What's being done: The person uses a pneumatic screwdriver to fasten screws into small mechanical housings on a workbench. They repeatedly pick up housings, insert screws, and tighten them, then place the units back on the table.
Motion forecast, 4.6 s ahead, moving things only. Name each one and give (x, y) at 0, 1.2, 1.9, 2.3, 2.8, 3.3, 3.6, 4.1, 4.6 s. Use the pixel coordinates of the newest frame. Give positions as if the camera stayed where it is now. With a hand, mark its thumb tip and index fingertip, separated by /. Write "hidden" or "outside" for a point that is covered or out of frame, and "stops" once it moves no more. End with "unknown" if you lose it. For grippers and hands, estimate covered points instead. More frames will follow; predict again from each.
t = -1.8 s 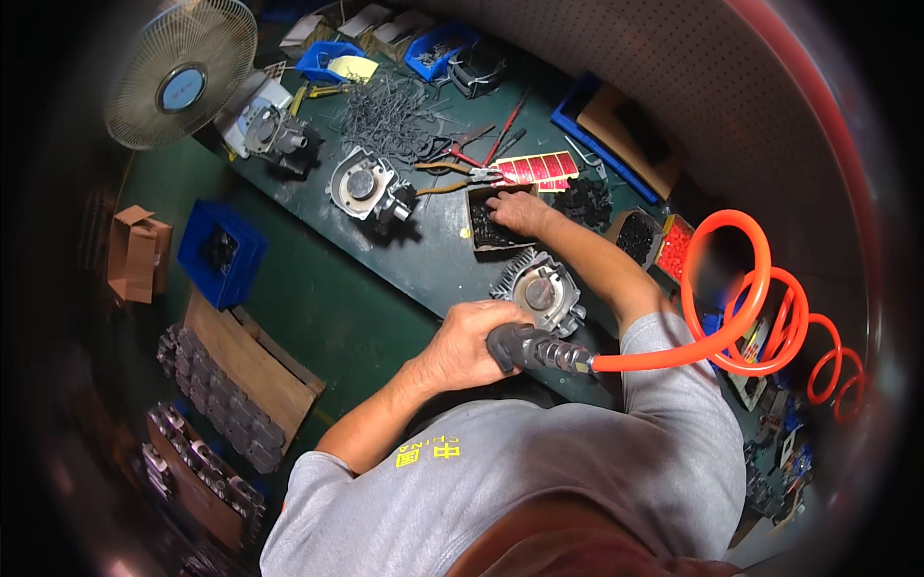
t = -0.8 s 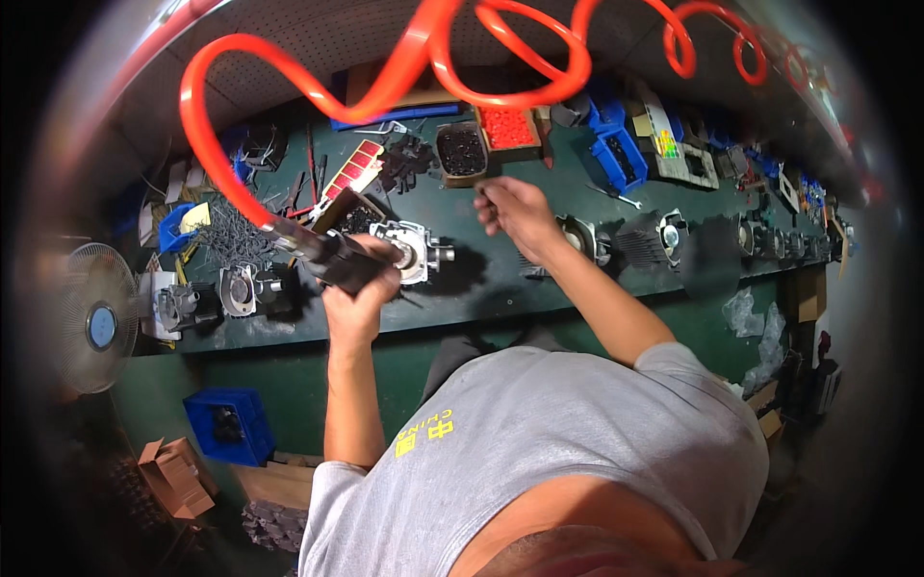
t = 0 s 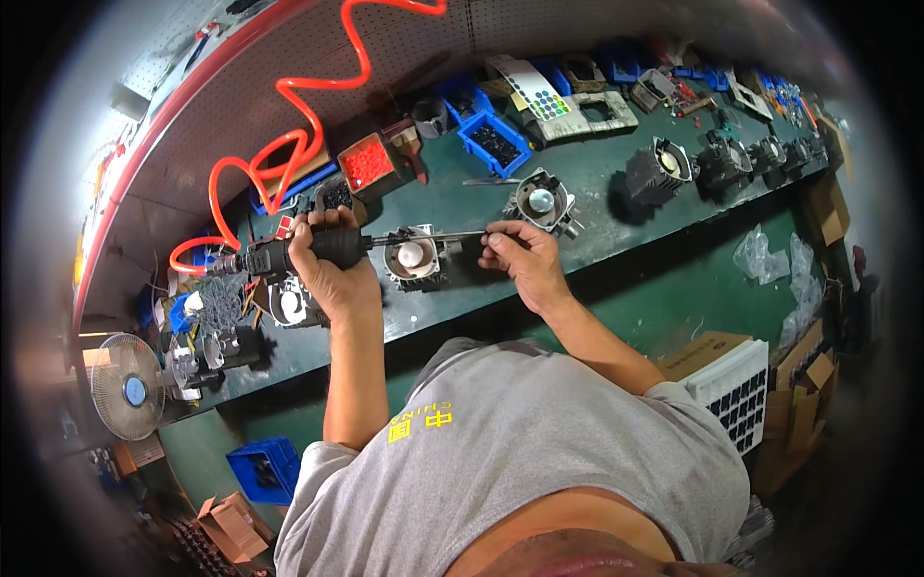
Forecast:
black pneumatic screwdriver with orange hose: (310, 251) (342, 213) (358, 220) (341, 190) (346, 187) (353, 196) stops
small black screw: (485, 234) (502, 173) (502, 168) (501, 140) (504, 142) (512, 159) stops
left hand: (301, 223)/(305, 222) (325, 195)/(330, 195) (340, 203)/(342, 202) (322, 171)/(329, 172) (330, 165)/(336, 168) (336, 173)/(337, 175) (339, 170)/(341, 171) stops
right hand: (497, 237)/(490, 230) (518, 136)/(514, 133) (498, 144)/(496, 145) (531, 114)/(524, 115) (533, 146)/(524, 141) (529, 156)/(519, 151) (530, 159)/(521, 152) stops

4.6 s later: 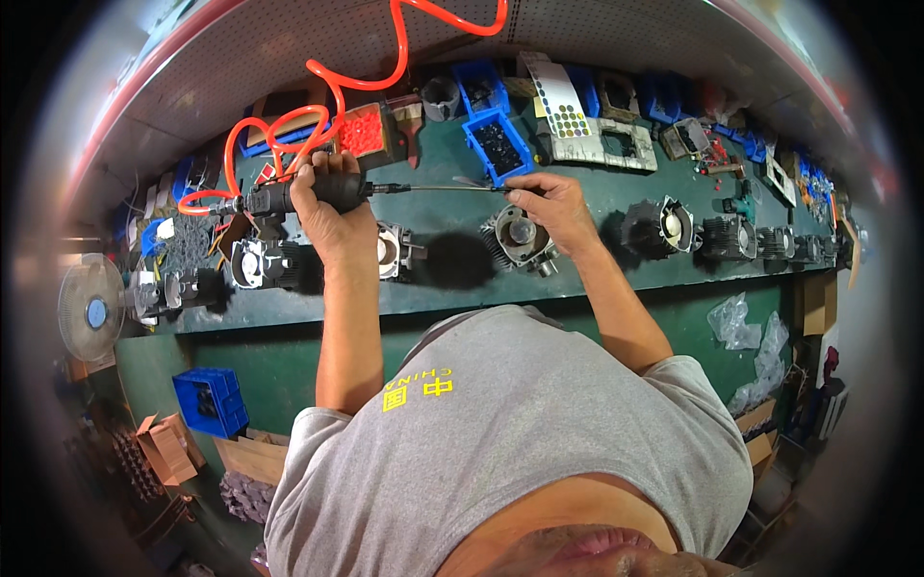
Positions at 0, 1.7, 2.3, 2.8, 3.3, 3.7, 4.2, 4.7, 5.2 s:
black pneumatic screwdriver with orange hose: (318, 193) (332, 190) (333, 191) (335, 192) (338, 189) (358, 189) (408, 211) (460, 210) (525, 178)
small black screw: (500, 189) (512, 188) (510, 190) (510, 195) (514, 200) (519, 215) hidden hidden hidden
left hand: (307, 163)/(312, 164) (317, 162)/(323, 161) (322, 162)/(326, 161) (327, 165)/(328, 164) (332, 162)/(332, 162) (357, 164)/(353, 161) (427, 186)/(411, 178) (487, 189)/(467, 184) (566, 183)/(557, 168)
right hand: (514, 195)/(509, 184) (531, 189)/(524, 184) (522, 197)/(518, 187) (523, 199)/(518, 192) (511, 207)/(507, 194) (576, 198)/(576, 189) (538, 249)/(557, 211) (530, 260)/(547, 218) (522, 264)/(549, 217)

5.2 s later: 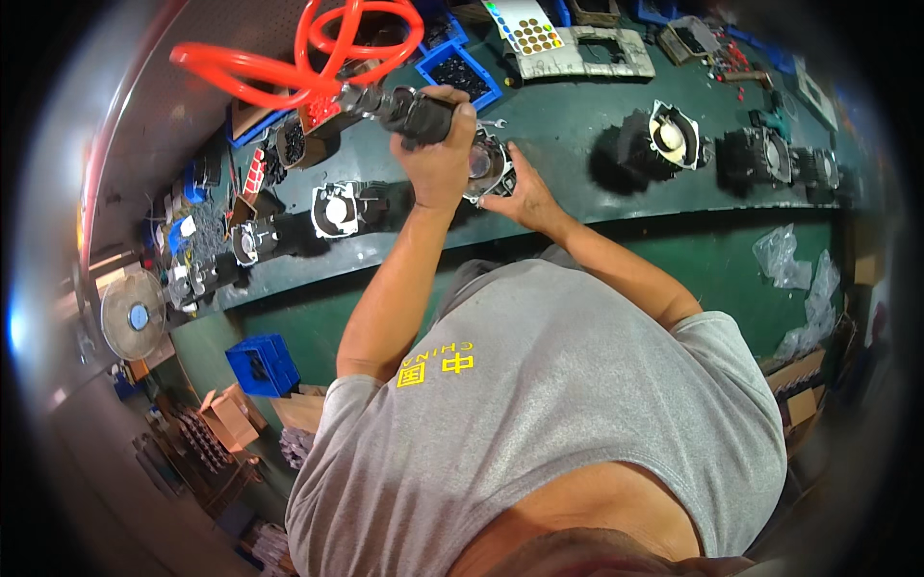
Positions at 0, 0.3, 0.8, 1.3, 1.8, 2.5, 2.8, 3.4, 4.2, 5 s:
black pneumatic screwdriver with orange hose: (416, 115) (463, 76) (492, 78) (491, 76) (496, 58) outside outside outside (475, 51) (483, 69)
finned metal housing: (482, 166) (482, 168) (478, 175) (479, 172) (480, 166) (475, 144) (476, 141) (481, 141) (481, 164) (478, 181)
left hand: (471, 107)/(453, 94) (511, 103)/(503, 70) (529, 115)/(525, 108) (529, 115)/(521, 107) (529, 96)/(523, 86) (488, 23)/(482, 13) (489, 19)/(483, 11) (497, 20)/(492, 19) (516, 80)/(509, 63) (513, 106)/(504, 82)
right hand: (484, 201)/(513, 144) (482, 197)/(519, 148) (486, 191)/(519, 146) (487, 190)/(520, 144) (493, 182)/(517, 133) (491, 143)/(496, 108) (495, 139)/(499, 106) (501, 141)/(502, 106) (502, 186)/(512, 131) (477, 129)/(485, 81)

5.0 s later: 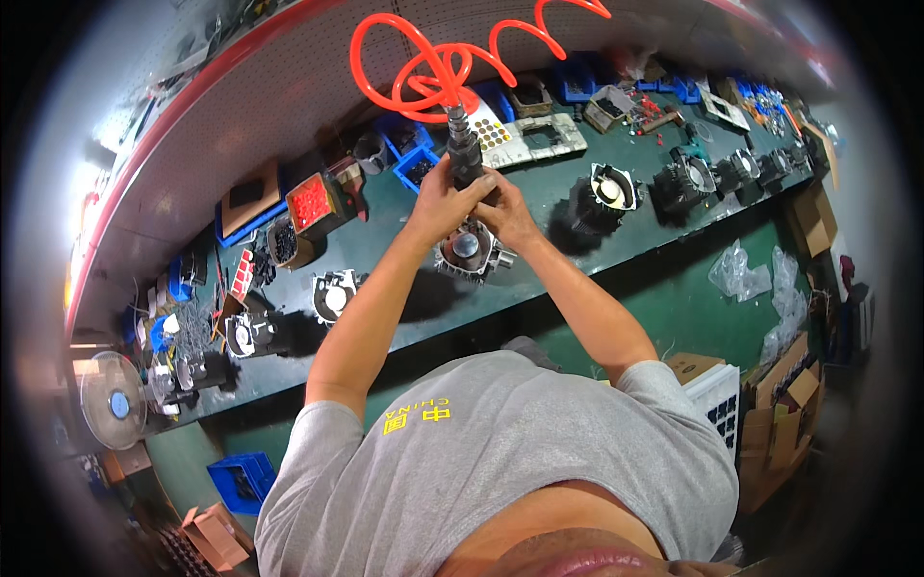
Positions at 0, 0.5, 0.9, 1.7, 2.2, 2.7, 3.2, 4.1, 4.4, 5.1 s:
black pneumatic screwdriver with orange hose: (465, 156) (474, 153) (480, 162) (458, 150) (445, 154) (383, 165) (338, 188) (335, 201) (350, 209) (379, 228)
left hand: (491, 180)/(481, 164) (477, 182)/(457, 182) (472, 175)/(479, 184) (496, 170)/(490, 166) (484, 166)/(479, 159) (419, 151)/(414, 145) (351, 165)/(342, 164) (341, 178)/(341, 180) (349, 184)/(352, 184) (349, 230)/(369, 236)
right hand: (463, 205)/(464, 167) (471, 207)/(471, 179) (474, 207)/(470, 180) (489, 246)/(491, 226) (489, 246)/(494, 225) (486, 234)/(496, 205) (491, 223)/(486, 214) (500, 209)/(484, 198) (450, 205)/(453, 179) (387, 242)/(404, 231)

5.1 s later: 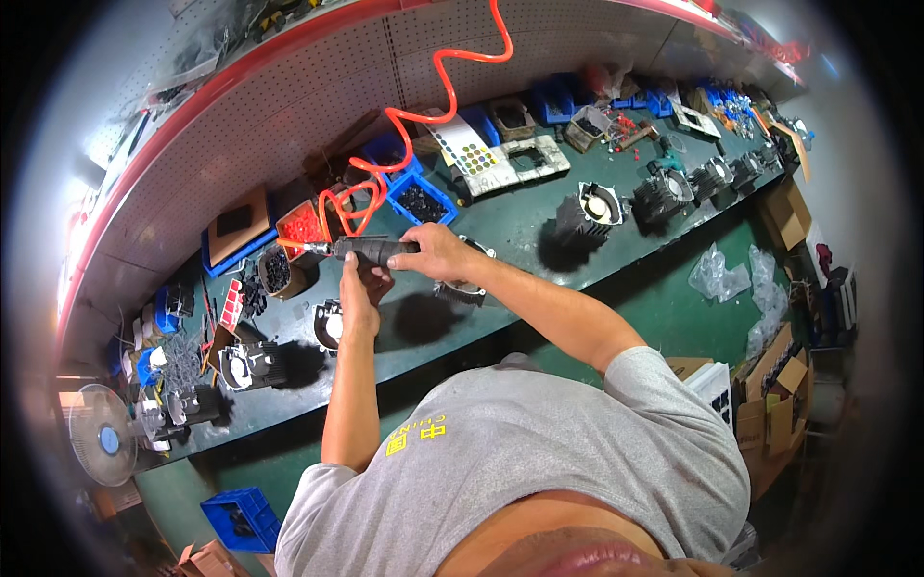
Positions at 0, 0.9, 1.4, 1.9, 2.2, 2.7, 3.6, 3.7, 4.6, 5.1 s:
black pneumatic screwdriver with orange hose: (381, 252) (370, 258) (358, 262) (321, 262) (305, 258) (313, 254) (316, 250) (316, 251) stops
left hand: (351, 255)/(370, 260) (361, 272)/(365, 277) (362, 245)/(370, 243) (313, 240)/(319, 240) (294, 243)/(297, 240) (298, 246)/(302, 241) (303, 241)/(307, 235) (302, 242)/(306, 237) stops
right hand: (393, 266)/(406, 255) (391, 271)/(401, 262) (386, 281)/(395, 264) (439, 180)/(437, 174) (413, 170)/(410, 168) (399, 176)/(399, 177) (410, 169)/(407, 169) (410, 163)/(406, 163) (414, 182)/(417, 185) (408, 172)/(410, 167)

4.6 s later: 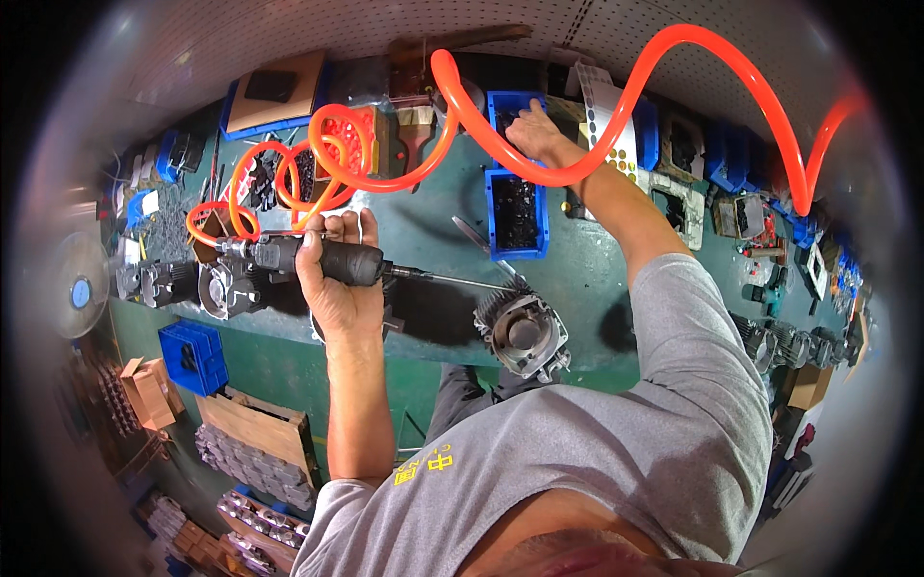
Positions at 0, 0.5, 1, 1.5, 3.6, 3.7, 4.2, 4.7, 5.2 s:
black pneumatic screwdriver with orange hose: (326, 258) (330, 263) (336, 262) (342, 261) (332, 276) (329, 275) (312, 281) (323, 304) (344, 311)
small black screw: hidden hidden hidden hidden hidden hidden (594, 293) (555, 371) (562, 382)
right hand: (523, 139)/(526, 144) (524, 125)/(530, 119) (518, 133)/(518, 127) (529, 135)/(529, 139) (524, 147)/(522, 146) (528, 145)/(525, 142) (606, 303)/(604, 291) (572, 384)/(573, 369) (579, 396)/(577, 381)

